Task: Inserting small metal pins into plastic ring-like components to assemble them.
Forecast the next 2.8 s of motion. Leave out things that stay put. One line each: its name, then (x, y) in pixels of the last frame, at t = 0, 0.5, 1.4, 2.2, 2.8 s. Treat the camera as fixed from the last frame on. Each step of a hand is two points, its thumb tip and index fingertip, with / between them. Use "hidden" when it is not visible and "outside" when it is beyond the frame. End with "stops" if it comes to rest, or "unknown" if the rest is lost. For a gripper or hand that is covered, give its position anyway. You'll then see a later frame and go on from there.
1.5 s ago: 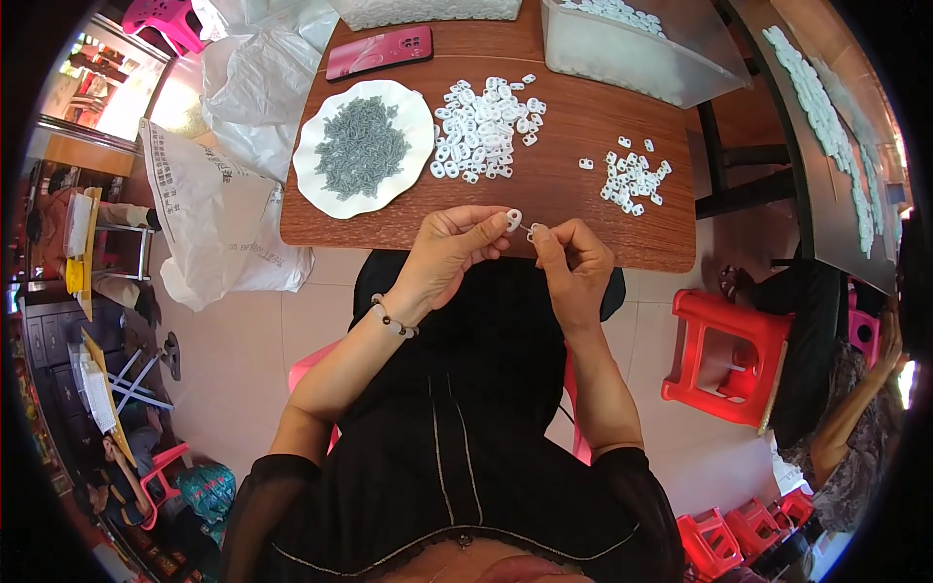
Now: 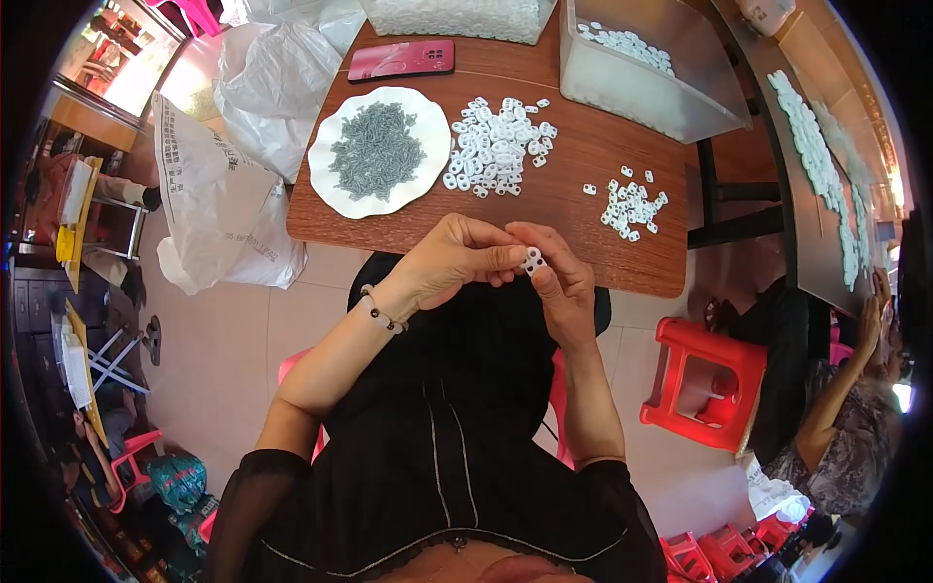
white plastic ring piece: (532, 258) (534, 261) (537, 270) (543, 250) (565, 247)
left hand: (519, 249)/(525, 255) (515, 253)/(524, 265) (525, 266)/(527, 278) (529, 246)/(537, 260) (552, 247)/(563, 255)
right hand: (534, 270)/(521, 227) (542, 276)/(520, 244) (540, 285)/(510, 255) (552, 256)/(519, 236) (583, 257)/(544, 215)

